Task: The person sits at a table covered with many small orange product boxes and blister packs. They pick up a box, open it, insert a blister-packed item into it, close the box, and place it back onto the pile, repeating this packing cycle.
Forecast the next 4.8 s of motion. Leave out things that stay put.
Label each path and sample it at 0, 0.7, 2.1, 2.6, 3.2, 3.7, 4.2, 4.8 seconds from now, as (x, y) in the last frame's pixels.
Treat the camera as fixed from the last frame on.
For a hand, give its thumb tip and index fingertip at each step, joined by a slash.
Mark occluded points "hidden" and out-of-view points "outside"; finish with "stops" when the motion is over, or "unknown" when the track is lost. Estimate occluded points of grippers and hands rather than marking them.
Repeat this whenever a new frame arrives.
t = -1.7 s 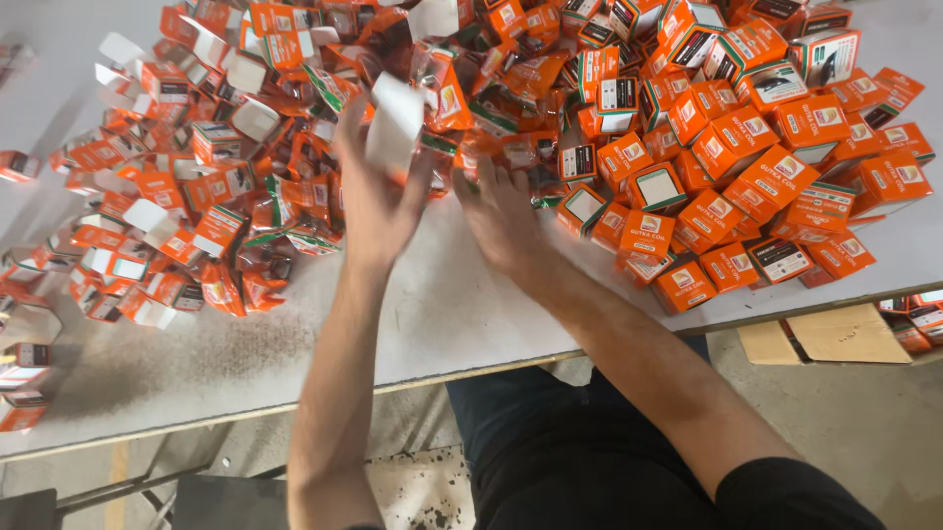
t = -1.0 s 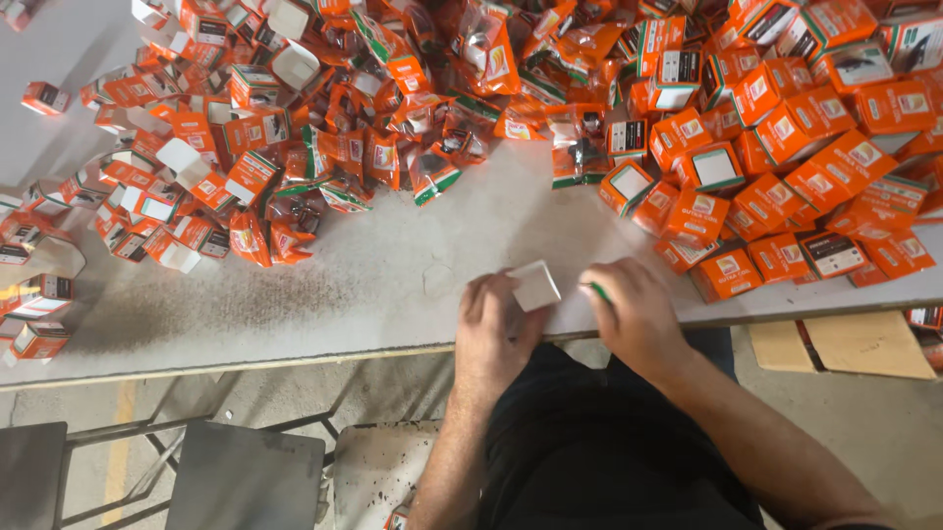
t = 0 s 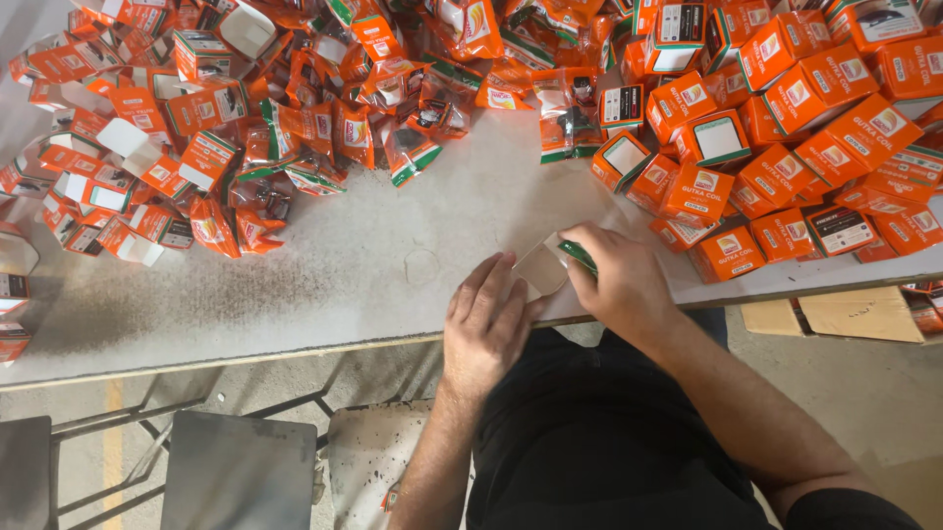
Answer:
small orange product box: (539, 275) (546, 268) (552, 266) (550, 261) (553, 272) (550, 273) (563, 253) hidden
orange and green plastic packet: (578, 256) (552, 274) hidden hidden hidden hidden hidden hidden
orange and green plastic packet: (567, 121) (567, 121) (567, 121) (567, 121) (567, 121) (567, 121) (567, 121) (544, 124)
left hand: (535, 306)/(519, 285) (553, 304)/(540, 242) (555, 294)/(553, 265) (556, 296)/(549, 265) (551, 291)/(524, 269) (556, 294)/(531, 264) (530, 291)/(534, 262) outside
right hand: (565, 256)/(563, 234) (548, 295)/(548, 256) (566, 289)/(560, 252) (566, 271)/(560, 250) (568, 284)/(545, 263) (558, 288)/(548, 269) (584, 275)/(560, 256) (557, 300)/(555, 279)

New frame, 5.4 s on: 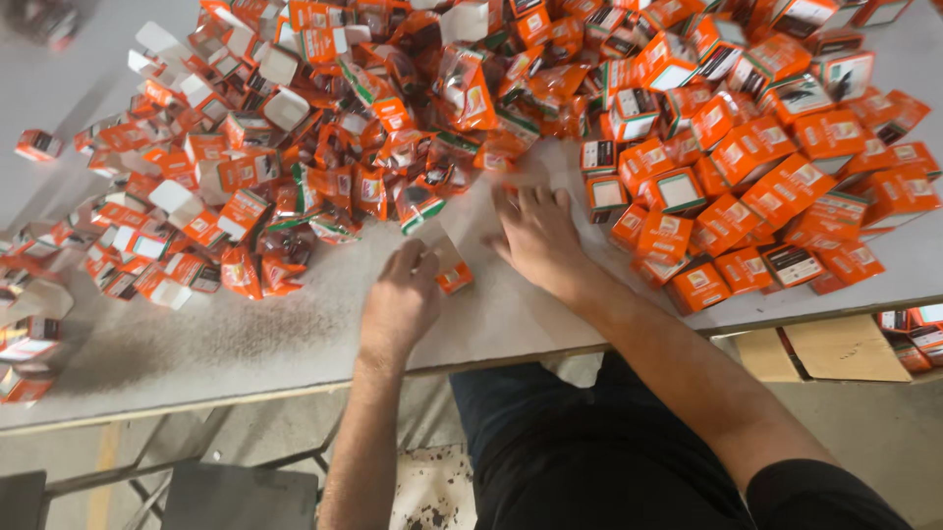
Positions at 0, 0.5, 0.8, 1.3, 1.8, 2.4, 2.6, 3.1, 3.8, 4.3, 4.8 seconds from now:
small orange product box: (446, 268) (513, 289) (550, 313) (555, 298) (552, 298) (560, 299) (562, 298) (560, 294) (566, 316) stops
orange and green plastic packet: (516, 188) (606, 295) (588, 301) (620, 292) (549, 309) (559, 304) (559, 304) hidden hidden hidden hidden
left hand: (430, 278)/(436, 250) (518, 327)/(520, 303) (526, 345)/(529, 329) (558, 329)/(536, 305) (564, 334)/(546, 280) (566, 333)/(544, 293) (560, 330)/(551, 296) (558, 326)/(559, 296) (561, 336)/(536, 309) (557, 345)/(561, 323) (561, 338)/(555, 314)
right hand: (493, 247)/(498, 194) (576, 285)/(570, 273) (564, 295)/(571, 278) (596, 272)/(593, 268) (554, 325)/(545, 287) (568, 318)/(563, 287) (568, 315)/(564, 286) (570, 320)/(569, 279) (576, 340)/(563, 307) (579, 342)/(560, 309) (581, 332)/(576, 313)

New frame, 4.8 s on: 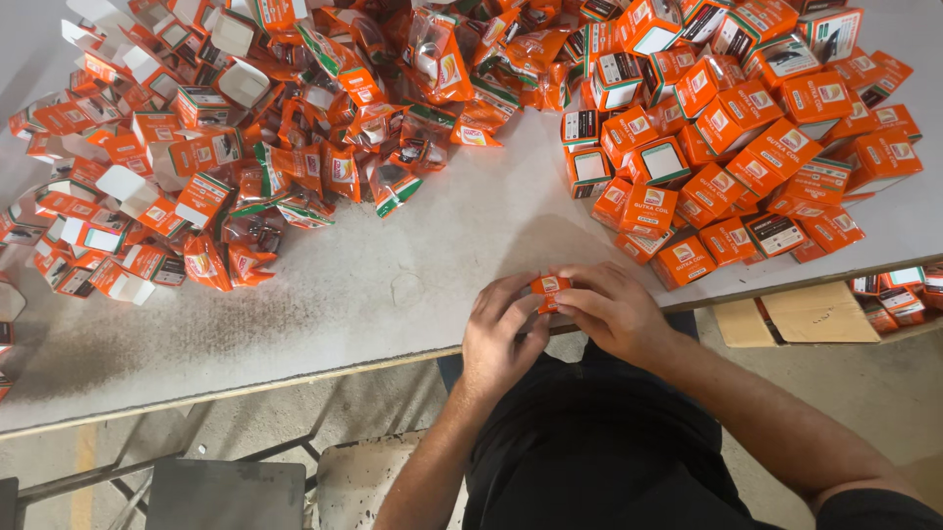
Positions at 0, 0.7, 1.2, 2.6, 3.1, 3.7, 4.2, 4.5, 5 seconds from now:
small orange product box: (550, 291) (564, 286) (658, 92) stops
small orange product box: hidden hidden hidden (344, 124) (505, 255) (519, 287) (530, 274) (541, 279) (538, 284)
orange and green plastic packet: hidden hidden hidden (524, 298) (577, 268) (542, 271) (530, 273) (540, 284) (536, 290)
left hand: (545, 317)/(538, 293) (521, 303)/(527, 286) (397, 78)/(391, 47) (319, 119)/(328, 120) (492, 277)/(499, 244) (533, 316)/(503, 296) (536, 303)/(513, 257) (543, 305)/(526, 268) (540, 315)/(516, 272)
right hand: (565, 311)/(559, 292) (582, 298)/(576, 292) (400, 165)/(396, 114) (529, 308)/(523, 295) (548, 263)/(556, 266) (534, 265)/(540, 256) (539, 299)/(537, 264) (552, 311)/(538, 266) (537, 301)/(534, 276)

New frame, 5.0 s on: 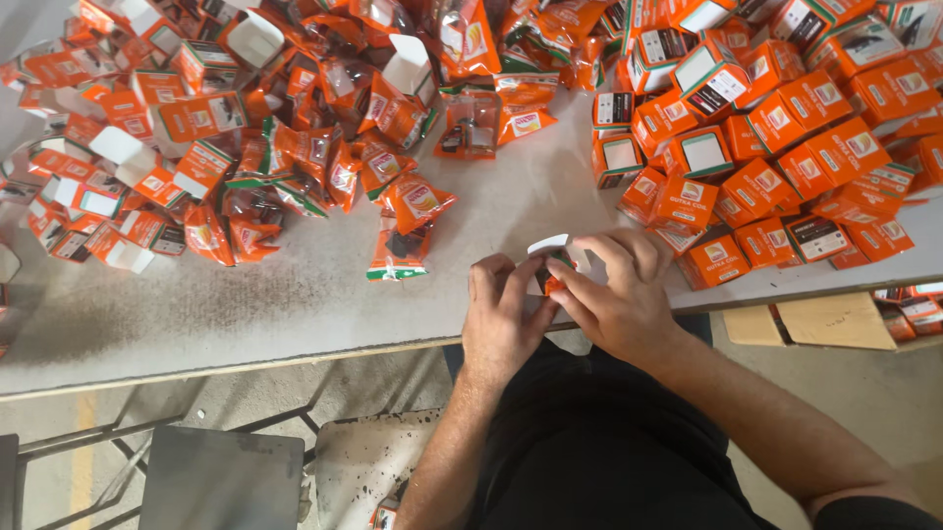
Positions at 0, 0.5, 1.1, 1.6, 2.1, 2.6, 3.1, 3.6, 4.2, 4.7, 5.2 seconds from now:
small orange product box: (553, 271) (554, 259) (555, 285) (552, 280) (751, 111) (739, 107) stops
small orange product box: (398, 100) (398, 100) (398, 100) (398, 100) (398, 100) (397, 74) (517, 277) (543, 279) (539, 271) (548, 276) (553, 271)
orange and green plastic packet: (401, 250) (401, 250) (401, 250) (401, 250) (431, 241) (506, 288) (568, 275) (576, 258) (560, 247) (551, 288) (551, 279)
left hand: (553, 303)/(532, 258) (541, 297)/(547, 272) (558, 307)/(536, 291) (547, 309)/(545, 289) (454, 273)/(440, 238) (414, 81)/(392, 57) (537, 296)/(510, 259) (540, 317)/(523, 286) (553, 308)/(532, 246) (558, 307)/(548, 252) (565, 304)/(554, 254)
right hand: (552, 290)/(552, 263) (564, 289)/(568, 236) (566, 298)/(552, 265) (563, 311)/(554, 290) (710, 170)/(743, 139) (501, 297)/(498, 265) (551, 279)/(560, 268) (561, 260)/(564, 248) (572, 287)/(564, 231) (583, 307)/(558, 266) (570, 282)/(567, 260)

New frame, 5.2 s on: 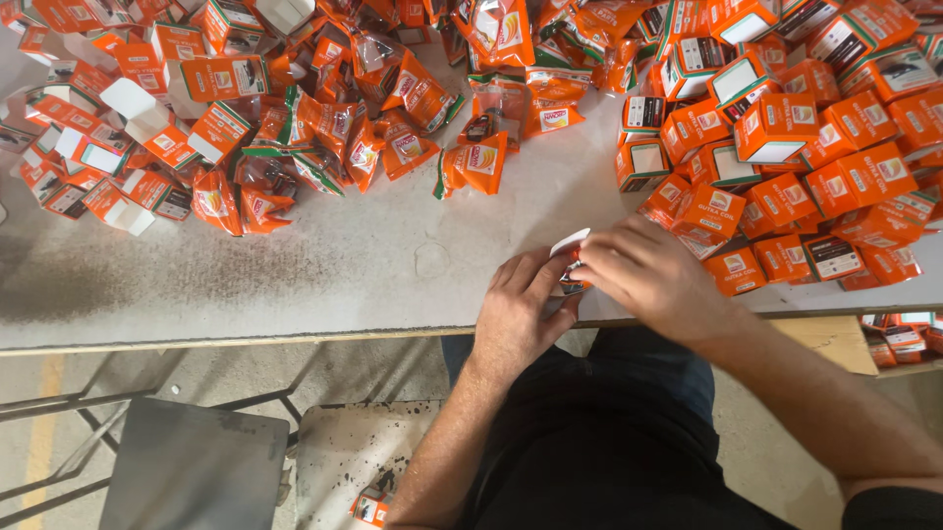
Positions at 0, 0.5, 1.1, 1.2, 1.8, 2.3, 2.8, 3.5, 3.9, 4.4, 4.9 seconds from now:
small orange product box: (567, 269) (561, 267) (561, 266) (565, 275) (561, 282) (758, 153) (756, 163) stops
small orange product box: hidden hidden hidden hidden hidden hidden hidden (517, 187) (556, 250) stops
orange and green plastic packet: (474, 163) (474, 163) (474, 163) (474, 163) (474, 163) (475, 162) (537, 281) (589, 282) (603, 242) (612, 268) (567, 268)
left hand: (572, 304)/(566, 253) (562, 299)/(553, 265) (566, 301)/(563, 278) (567, 306)/(557, 289) (554, 304)/(554, 282) (469, 205)/(466, 161) (383, 18)/outside (468, 204)/(480, 182) (520, 293)/(529, 271) (551, 283)/(533, 247) (551, 295)/(545, 241)
right hand: (581, 282)/(581, 259) (570, 289)/(567, 263) (572, 278)/(568, 256) (570, 281)/(569, 242) (572, 317)/(564, 289) (744, 192)/(764, 171) (515, 287)/(511, 229) (554, 279)/(559, 271) (573, 236)/(578, 226) (581, 281)/(602, 243) (555, 312)/(549, 268)

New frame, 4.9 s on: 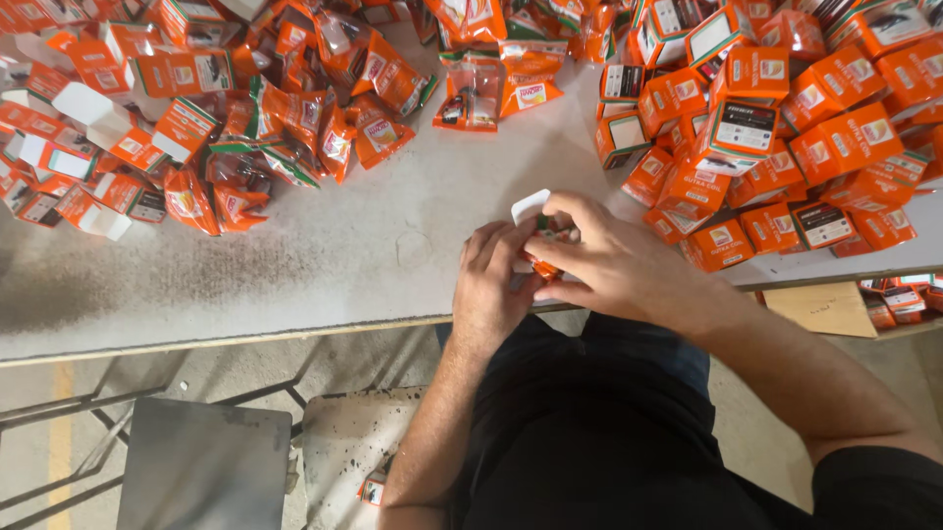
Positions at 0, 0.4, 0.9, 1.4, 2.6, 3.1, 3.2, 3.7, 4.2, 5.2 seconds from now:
small orange product box: (538, 238) (540, 248) (540, 246) (540, 243) (551, 254) (604, 187) stops
small orange product box: (183, 128) (183, 128) (183, 128) (183, 128) (183, 128) (183, 128) (183, 128) (187, 119) (499, 252) (537, 250)
orange and green plastic packet: (379, 132) (379, 132) (379, 132) (379, 132) (379, 132) (373, 120) (461, 174) (511, 211) (572, 268) (579, 238)
left hand: (540, 277)/(530, 222) (556, 275)/(535, 231) (546, 277)/(514, 242) (534, 271)/(533, 243) (549, 282)/(544, 263) (382, 163)/(387, 139) (428, 214)/(450, 186) (195, 130)/(162, 118) (467, 288)/(488, 262) (556, 274)/(535, 222)
right hand: (542, 294)/(533, 250) (560, 267)/(545, 243) (546, 272)/(544, 240) (545, 273)/(541, 225) (559, 281)/(552, 257) (535, 261)/(525, 231) (494, 254)/(497, 196) (482, 258)/(490, 223) (556, 258)/(560, 260) (572, 266)/(594, 222)

